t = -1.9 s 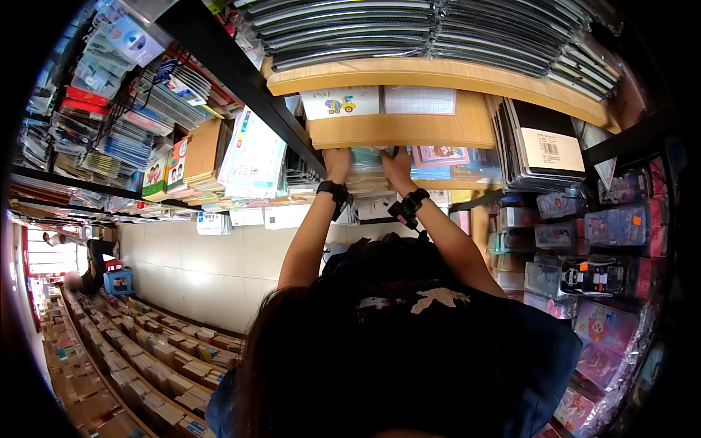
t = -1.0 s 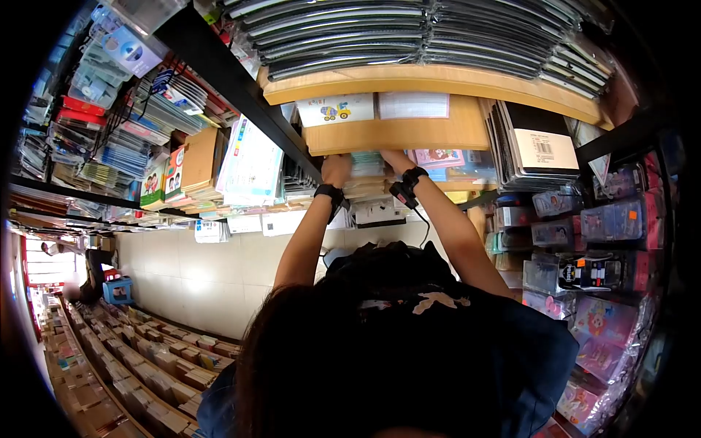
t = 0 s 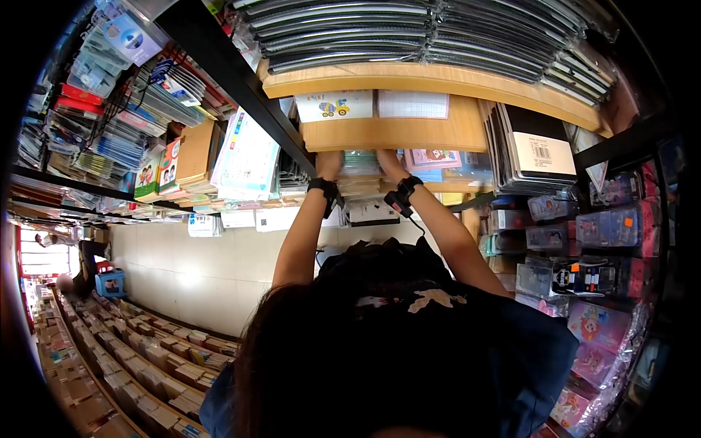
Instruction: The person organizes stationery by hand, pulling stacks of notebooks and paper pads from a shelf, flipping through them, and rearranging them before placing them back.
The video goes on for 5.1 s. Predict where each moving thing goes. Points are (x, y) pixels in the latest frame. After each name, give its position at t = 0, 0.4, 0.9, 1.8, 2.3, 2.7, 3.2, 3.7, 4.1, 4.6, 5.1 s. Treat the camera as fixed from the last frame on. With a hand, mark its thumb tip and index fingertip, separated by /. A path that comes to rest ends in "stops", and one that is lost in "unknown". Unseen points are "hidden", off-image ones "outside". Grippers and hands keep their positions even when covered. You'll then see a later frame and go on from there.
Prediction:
green-bordered paper pad: hidden hidden hidden hidden hidden hidden (197, 169) (207, 166) (208, 160) (168, 188) (176, 214)
blue-bordered paper pad: (249, 155) (249, 155) (249, 155) (230, 129) (239, 121) (238, 144) (233, 123) (240, 116) (239, 116) (236, 129) (239, 140)
stack of pink-bordered paper pads: (239, 186) (239, 186) (239, 186) (220, 168) (229, 162) (230, 183) (224, 147) (251, 136) (245, 134) (230, 164) (247, 171)
left hand: (339, 135)/(337, 135) (356, 182)/(338, 165) (324, 199)/(328, 195) (217, 185)/(205, 181) (225, 183)/(216, 174) (222, 197)/(207, 182) (203, 197)/(197, 175) (232, 209)/(222, 191) (230, 185)/(231, 169) (176, 213)/(177, 196) (151, 239)/(163, 225)
right hand: (370, 137)/(372, 138) (416, 180)/(414, 181) (392, 163)/(397, 164) (250, 148)/(249, 141) (254, 138)/(258, 129) (250, 181)/(242, 168) (239, 184)/(240, 154) (244, 173)/(248, 147) (240, 167)/(244, 142) (237, 182)/(232, 152) (217, 193)/(212, 164)

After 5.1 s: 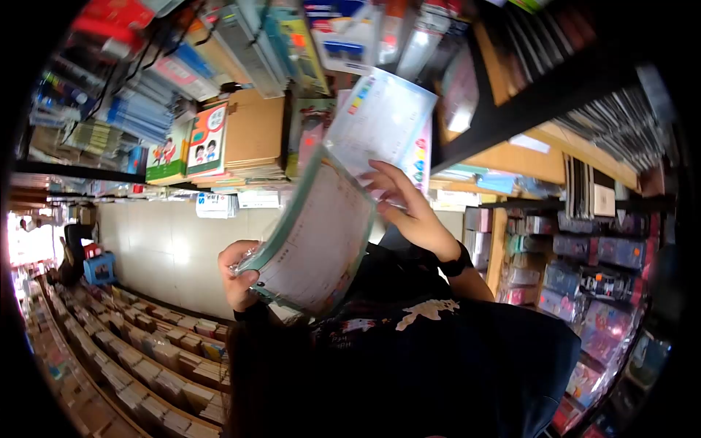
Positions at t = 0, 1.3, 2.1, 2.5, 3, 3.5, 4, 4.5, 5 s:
green-bordered paper pad: (315, 235) (484, 221) (450, 179) (467, 171) stops
left hand: (247, 269)/(254, 240) (450, 203)/(447, 189) (436, 194)/(434, 192) (454, 167)/(452, 160) (453, 177)/(448, 163) (417, 232)/(416, 225) (378, 241)/(380, 233) (345, 193)/(330, 187) (326, 174)/(308, 154)
right hand: (379, 207)/(374, 166) (516, 217)/(510, 204) (468, 178)/(482, 164) (481, 163)/(485, 155) (477, 216)/(471, 213) unknown

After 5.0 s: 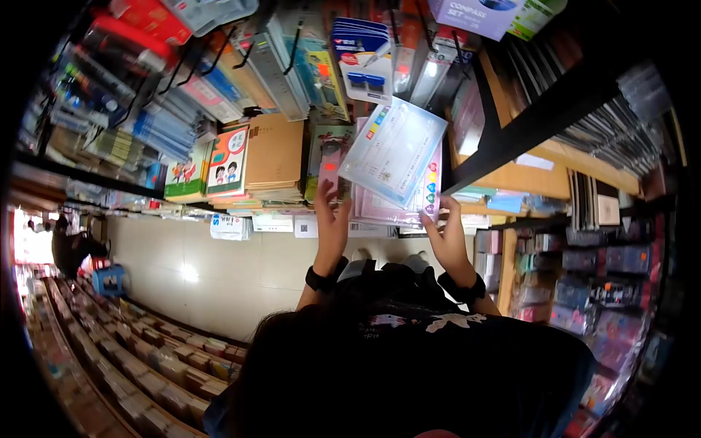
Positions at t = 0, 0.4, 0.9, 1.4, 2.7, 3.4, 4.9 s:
blue-bordered paper pad: (394, 150) (395, 157) (278, 155) stops
stack of pink-bordered paper pads: (399, 197) (402, 202) (396, 170) (394, 169) (377, 198) (387, 163) (270, 259)
second blue-bordered paper pad: hidden hidden hidden hidden (426, 208) hidden (313, 192)
left hand: (346, 197)/(329, 178) (356, 181)/(346, 173) (252, 189)/(247, 185) (350, 194)/(348, 183) (365, 211)/(356, 201) (390, 166)/(374, 132) (260, 279)/(245, 267)
right hand: (426, 214)/(440, 196) (427, 208)/(440, 192) (424, 202)/(437, 185) (418, 205)/(434, 185) (419, 189)/(426, 174) (420, 186)/(441, 147) (345, 159)/(334, 161)

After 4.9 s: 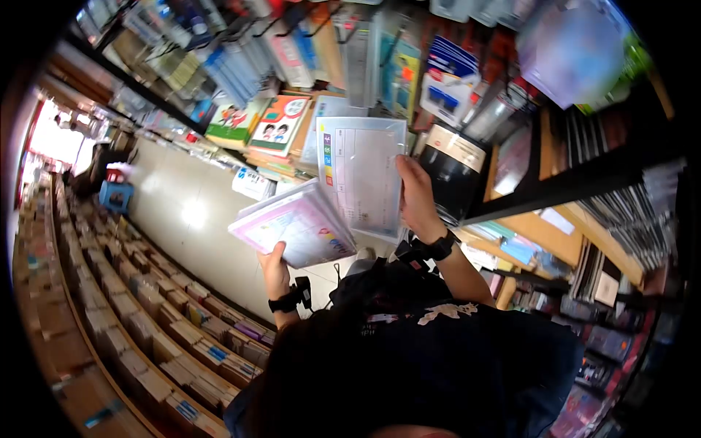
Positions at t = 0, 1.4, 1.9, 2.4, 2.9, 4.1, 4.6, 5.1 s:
stack of pink-bordered paper pads: (294, 224) (437, 167) (448, 264) (490, 269) (497, 251) (496, 229) stops
second blue-bordered paper pad: (361, 177) (340, 140) (340, 140) (340, 140) (340, 140) (340, 140) (325, 147) (336, 132)
left hand: (280, 239)/(268, 224) (430, 180)/(427, 158) (427, 266)/(425, 235) (482, 266)/(482, 253) (487, 243)/(488, 235) (482, 237)/(480, 238) (320, 169)/(331, 174) (339, 149)/(340, 151)
right hand: (401, 158)/(390, 157) (454, 194)/(476, 174) (460, 276)/(477, 255) (508, 274)/(513, 258) (516, 243)/(516, 228) (515, 229)/(512, 232) (389, 253)/(390, 247) (382, 241)/(383, 239)

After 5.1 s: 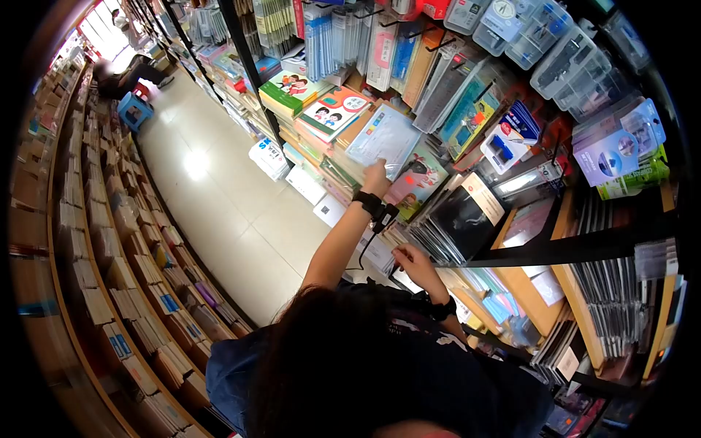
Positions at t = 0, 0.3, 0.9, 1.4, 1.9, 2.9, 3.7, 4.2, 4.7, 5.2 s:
blue-bordered paper pad: hidden hidden (400, 259) (464, 316) (477, 295) (488, 268) stops
second blue-bordered paper pad: (384, 141) (382, 135) (419, 263) (472, 317) (483, 296) (490, 266) stops
stack of pink and blue cartoon pads: (502, 307) (502, 307) (502, 307) (502, 307) (502, 307) (502, 307) (504, 305) (500, 297) (501, 321) (495, 338)
left hand: (380, 157)/(378, 160) (384, 147)/(386, 147) (384, 290)/(375, 266) (454, 331)/(450, 319) (480, 304)/(478, 295) (486, 262)/(486, 270) (509, 305)/(507, 307) (503, 287)/(500, 279) (497, 319)/(481, 317) (490, 332)/(483, 327)
right hand: (395, 251)/(394, 251) (406, 250)/(403, 249) (452, 265)/(442, 251) (497, 317)/(492, 304) (514, 297)/(508, 287) (517, 314)/(516, 310) (522, 305)/(517, 306) (521, 306)/(526, 306) (510, 343)/(497, 340) (502, 367)/(489, 358)

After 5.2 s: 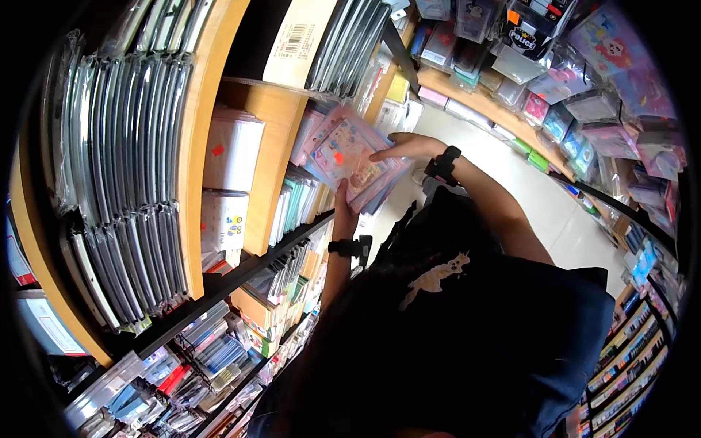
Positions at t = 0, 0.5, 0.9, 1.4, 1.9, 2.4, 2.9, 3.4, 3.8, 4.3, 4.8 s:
stack of pink and blue cartoon pads: (353, 157) (382, 191) (446, 231) (568, 313) (640, 204) (648, 172) (652, 174) (511, 135) (303, 383) (299, 359) (262, 333)
small bundle of pink pads: (308, 131) (308, 131) (308, 131) (308, 131) (313, 128) (316, 127) (314, 125) (384, 250) (299, 374) (309, 363) (266, 334)
left hand: (343, 179)/(352, 170) (376, 212)/(365, 199) (442, 314)/(419, 277) (337, 161)/(324, 158) (310, 136)/(295, 141) (309, 136)/(292, 147) (284, 134)/(287, 130) (375, 271)/(359, 256) (361, 430)/(325, 427) (341, 408)/(319, 401) (281, 350)/(280, 341)
right hand: (375, 157)/(387, 149) (404, 186)/(400, 178) (476, 205)/(454, 198) (563, 284)/(545, 275) (601, 183)/(595, 150) (607, 131)/(596, 118) (605, 135)/(589, 115) (457, 140)/(409, 152) (315, 322)/(311, 328) (306, 328)/(311, 332) (250, 332)/(255, 322)

